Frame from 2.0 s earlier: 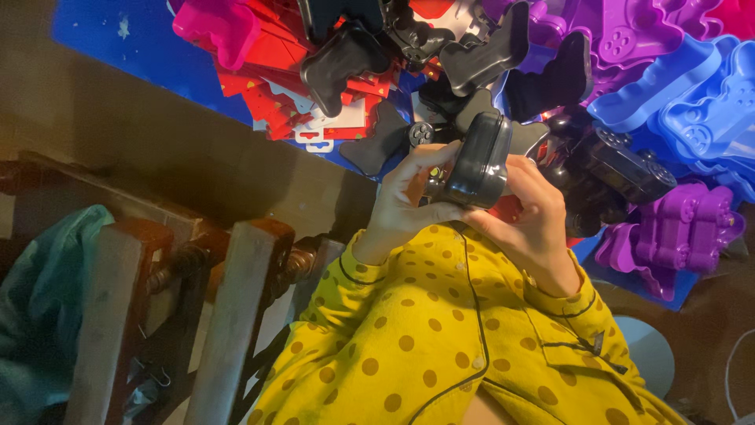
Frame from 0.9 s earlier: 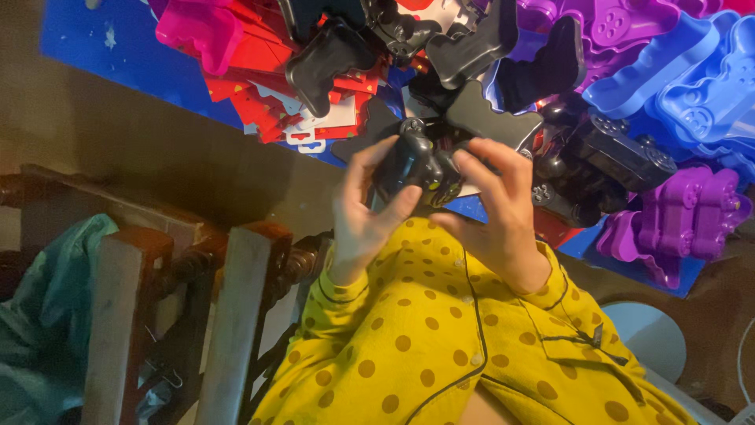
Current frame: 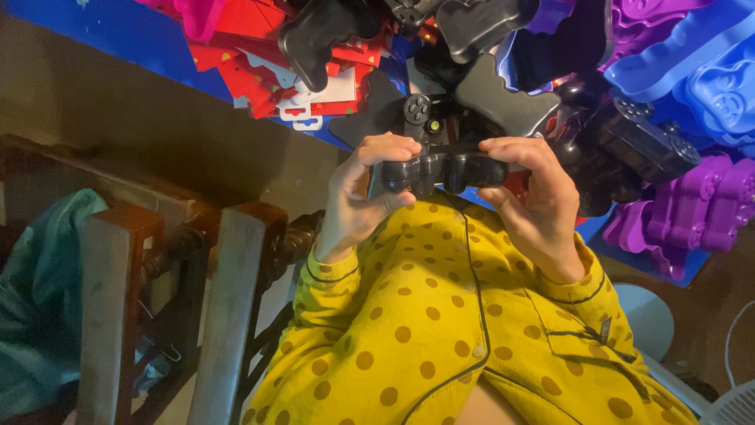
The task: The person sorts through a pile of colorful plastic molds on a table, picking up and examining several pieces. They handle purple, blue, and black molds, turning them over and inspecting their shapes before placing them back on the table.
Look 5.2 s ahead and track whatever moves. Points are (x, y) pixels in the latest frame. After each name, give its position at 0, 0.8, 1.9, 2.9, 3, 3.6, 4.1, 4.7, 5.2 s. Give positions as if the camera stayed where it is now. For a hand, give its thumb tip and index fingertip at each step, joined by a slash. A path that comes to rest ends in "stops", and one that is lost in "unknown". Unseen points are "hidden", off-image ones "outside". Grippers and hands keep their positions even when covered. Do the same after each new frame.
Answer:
black toy controller with green buttons: (441, 170) (433, 144) (426, 102) stops
black controller front shell: hidden hidden (385, 122) (379, 109) (388, 118) (471, 167) (461, 128) (470, 127) (480, 135)
black controller back shell: (505, 100) (505, 100) (505, 100) (493, 44) (510, 101) (503, 134) (490, 123) (498, 122) (509, 129)
left hand: (419, 201)/(406, 158) (366, 147)/(350, 112) (373, 136)/(360, 100) (368, 126)/(363, 88) (368, 135)/(369, 92) (454, 171)/(472, 128) (464, 176)/(443, 115) (471, 180)/(454, 118) (468, 182)/(464, 119)
right hand: (478, 191)/(493, 154) (472, 187)/(485, 152) (463, 154)/(472, 149) (504, 86)/(511, 44) (537, 121)/(548, 78) (488, 152)/(516, 90) (479, 174)/(510, 100) (486, 173)/(515, 103) (498, 171)/(519, 107)

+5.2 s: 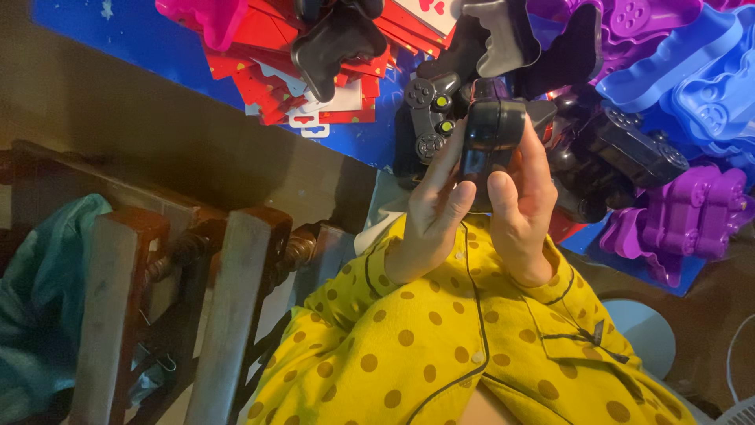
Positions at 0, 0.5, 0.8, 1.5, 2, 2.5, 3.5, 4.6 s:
black controller front shell: (480, 142) (472, 163) (488, 189) (443, 183) (433, 162) (427, 84) (459, 54) (459, 54)
black controller back shell: (507, 137) (466, 142) (488, 172) (443, 169) hidden hidden hidden hidden
black controller back shell: (564, 57) (564, 57) (564, 57) (564, 57) (564, 57) (564, 57) (554, 28) outside
left hand: (468, 185)/(465, 127) (473, 199)/(451, 141) (478, 221)/(471, 154) (436, 215)/(423, 154) (435, 188)/(396, 116) (437, 108)/(378, 44) (470, 112)/(427, 36) outside
right hand: (497, 176)/(516, 117) (479, 214)/(538, 145) (522, 197)/(513, 150) (480, 200)/(485, 160) (469, 195)/(474, 164) (543, 115)/(575, 61) (560, 99)/(603, 35) outside

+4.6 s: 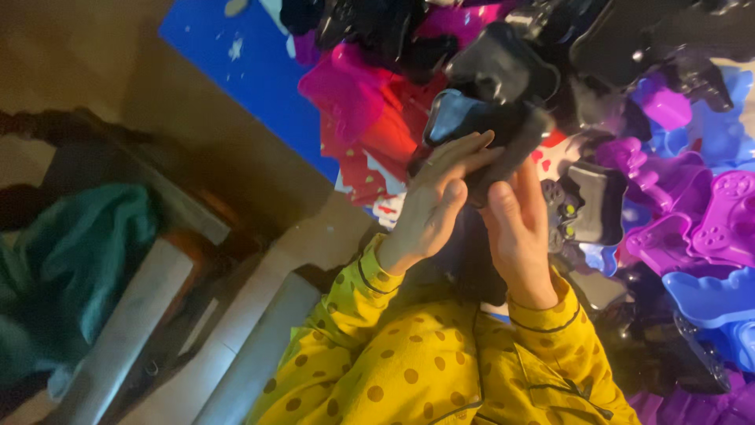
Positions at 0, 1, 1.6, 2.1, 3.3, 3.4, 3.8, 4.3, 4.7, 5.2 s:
black controller back shell: (510, 153) (641, 205) (644, 345) (634, 355) (628, 391) (626, 386) (612, 374) (603, 370) (599, 350) (567, 298)
black controller front shell: hidden (640, 142) (595, 328) (603, 340) (618, 408) (617, 403) (605, 388) (597, 385) (598, 366) (569, 308)
left hand: (467, 178)/(493, 144) (575, 144)/(619, 111) (575, 367)/(587, 298) (590, 385)/(591, 295) (590, 407)/(613, 359) (596, 411)/(619, 358) (582, 396)/(609, 348) (552, 385)/(577, 329) (560, 387)/(557, 318) (537, 325)/(529, 280)
right hand: (500, 185)/(501, 138) (666, 240)/(614, 188) (630, 392)/(610, 320) (607, 402)/(623, 345) outside/(665, 378) (621, 413)/(648, 378) (604, 400)/(638, 369) (629, 420)/(645, 371) (625, 369)/(632, 330) (610, 339)/(636, 303)

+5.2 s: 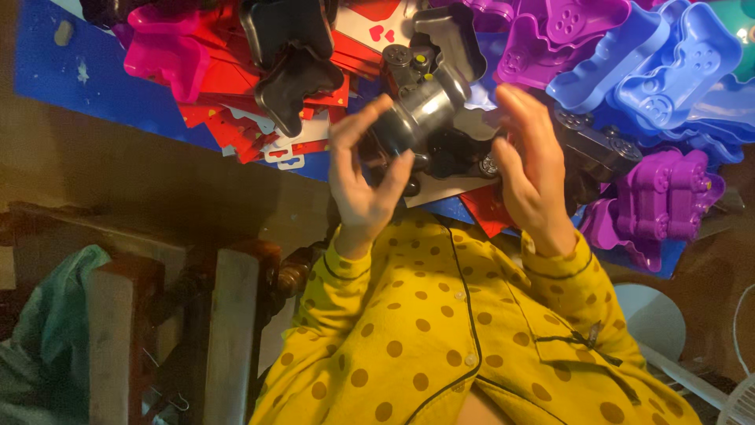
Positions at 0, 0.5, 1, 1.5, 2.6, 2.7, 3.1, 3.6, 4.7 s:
black controller back shell: (416, 111) (379, 46) hidden hidden hidden hidden hidden hidden hidden
black controller front shell: (425, 122) (392, 49) (377, 28) (393, 1) stops
black controller back shell: (451, 41) (451, 41) (465, 63) (462, 56) (390, 126) (382, 121) (380, 109) (253, 71) (215, 32)
left hand: (410, 155)/(372, 111) (382, 92)/(358, 51) (408, 91)/(399, 56) (436, 93)/(435, 63) (403, 160)/(391, 91) (397, 162)/(377, 101) (384, 121)/(371, 76) (245, 69)/outside outside
right hand: (498, 144)/(502, 95) (473, 75)/(475, 63) (489, 92)/(490, 82) (476, 94)/(477, 67) (437, 121)/(420, 62) (425, 141)/(409, 65) (391, 131)/(383, 61) (282, 68)/(272, 34) (246, 33)/(236, 26)

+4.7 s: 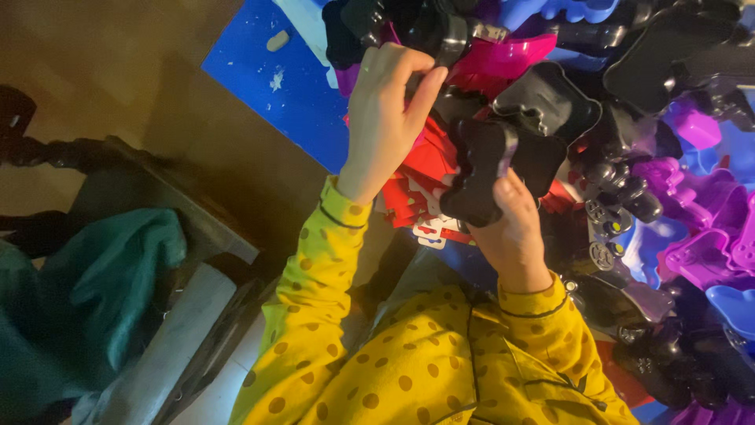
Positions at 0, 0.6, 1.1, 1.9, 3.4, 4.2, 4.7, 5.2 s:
black controller back shell: (480, 171) (515, 184) (509, 207) (533, 233) (518, 226) hidden hidden hidden
black controller front shell: (434, 41) (473, 186) (474, 185) (498, 214) (493, 238) (663, 245) stops
left hand: (438, 76)/(424, 73) (442, 151)/(452, 130) (485, 215)/(456, 137) (521, 284)/(495, 176) (513, 284)/(505, 226) (586, 312)/(604, 281) (545, 228)/(554, 198) (437, 148)/(430, 105)
right hand: (502, 181)/(477, 155) (500, 218)/(503, 166) (490, 251)/(518, 185) (519, 281)/(552, 215) (535, 300)/(555, 242) (659, 283)/(693, 283) (550, 241)/(562, 234) (446, 154)/(466, 107)

